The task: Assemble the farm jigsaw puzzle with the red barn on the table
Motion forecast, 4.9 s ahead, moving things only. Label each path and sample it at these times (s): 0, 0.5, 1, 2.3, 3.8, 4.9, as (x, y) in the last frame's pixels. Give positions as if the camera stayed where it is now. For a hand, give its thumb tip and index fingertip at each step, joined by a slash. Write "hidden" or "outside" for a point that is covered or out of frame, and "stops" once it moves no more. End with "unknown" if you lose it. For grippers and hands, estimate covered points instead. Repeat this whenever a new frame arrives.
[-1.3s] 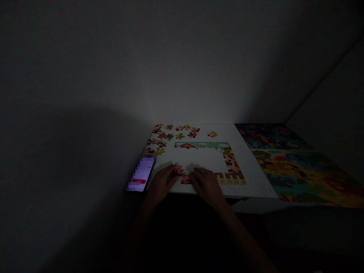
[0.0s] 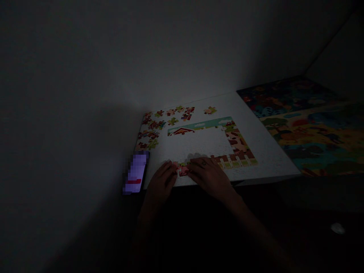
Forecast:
left hand: (175, 175)/(177, 165) (176, 178)/(178, 169) (176, 177)/(178, 169) (175, 175)/(177, 171) (169, 183)/(172, 173) (168, 180)/(172, 175)
right hand: (189, 174)/(186, 168) (189, 174)/(187, 168) (189, 174)/(187, 167) (187, 174)/(187, 170) (210, 108)/(211, 104) (211, 112)/(212, 106)

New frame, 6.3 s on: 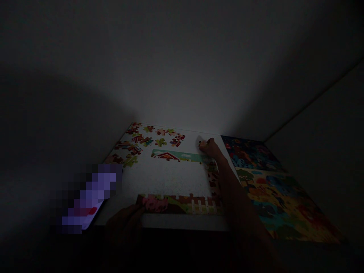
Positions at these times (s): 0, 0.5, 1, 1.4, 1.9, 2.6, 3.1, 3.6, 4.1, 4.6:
yellow-green puzzle piece: (202, 144) (201, 144) (185, 145) (161, 159) (156, 169) (145, 179) (139, 187) (138, 190) stops
right hand: (200, 145)/(206, 143) (200, 142)/(206, 144) (187, 143)/(189, 134) (165, 160)/(164, 148) (159, 167)/(161, 159) (151, 177)/(155, 169) (147, 185)/(150, 177) (146, 186)/(149, 179) (148, 186)/(148, 181) (150, 185)/(149, 182)

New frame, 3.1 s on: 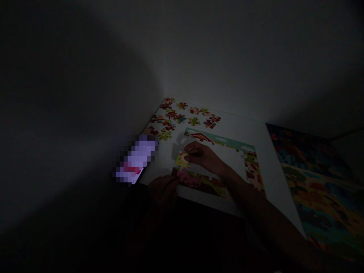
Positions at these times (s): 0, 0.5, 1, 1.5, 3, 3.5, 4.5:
left hand: (173, 186)/(179, 181) (173, 186)/(179, 181) (173, 186)/(179, 182) (173, 186)/(179, 181) (173, 184)/(180, 175) (177, 177)/(178, 164) (177, 177)/(180, 169)
right hand: (184, 159)/(186, 153) (183, 160)/(184, 154) (183, 160)/(183, 156) stops

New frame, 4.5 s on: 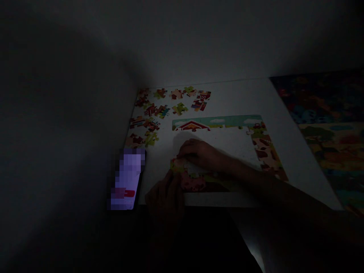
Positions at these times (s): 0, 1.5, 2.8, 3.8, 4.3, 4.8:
left hand: (177, 186)/(178, 176) (177, 188)/(174, 174) (167, 144)/(174, 137) (174, 122)/(180, 119) stops
right hand: (183, 157)/(176, 162) (194, 135)/(185, 135) (230, 99)/(226, 98) (197, 103)/(198, 100) (196, 112)/(197, 99) (198, 111)/(201, 101)

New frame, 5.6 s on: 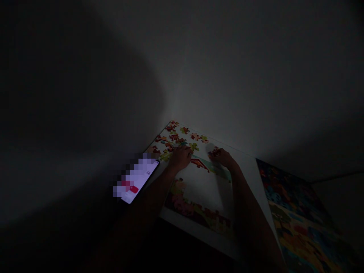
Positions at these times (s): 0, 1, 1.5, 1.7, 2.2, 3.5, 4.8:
red barn puzzle piece with white stripe: hidden (209, 164) (206, 162) (205, 162) (202, 168) (201, 182) (199, 180)
left hand: (189, 153)/(192, 154) (189, 153)/(194, 152) (205, 164)/(206, 153) (206, 171)/(207, 154) (199, 168)/(207, 163) (184, 189)/(186, 184) (178, 192)/(182, 188)

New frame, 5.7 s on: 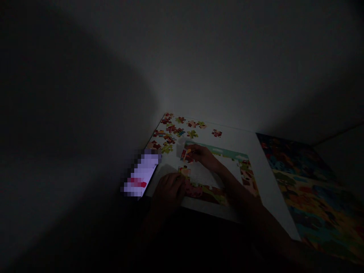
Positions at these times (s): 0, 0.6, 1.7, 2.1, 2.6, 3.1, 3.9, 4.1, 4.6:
red barn puzzle piece with white stripe: (187, 155) (186, 160) stops
left hand: (183, 184)/(185, 179) (182, 183)/(185, 177) (183, 183)/(185, 177) (183, 183)/(185, 177) (183, 183)/(185, 177) (183, 183)/(186, 176) (182, 180)/(186, 170) stops
right hand: (188, 155)/(185, 150) (187, 158)/(183, 155) (186, 162)/(183, 156) (185, 162)/(182, 159) (185, 162)/(182, 160) (185, 162)/(182, 160) (188, 158)/(185, 161) (186, 162)/(183, 161) (187, 160)/(183, 153)

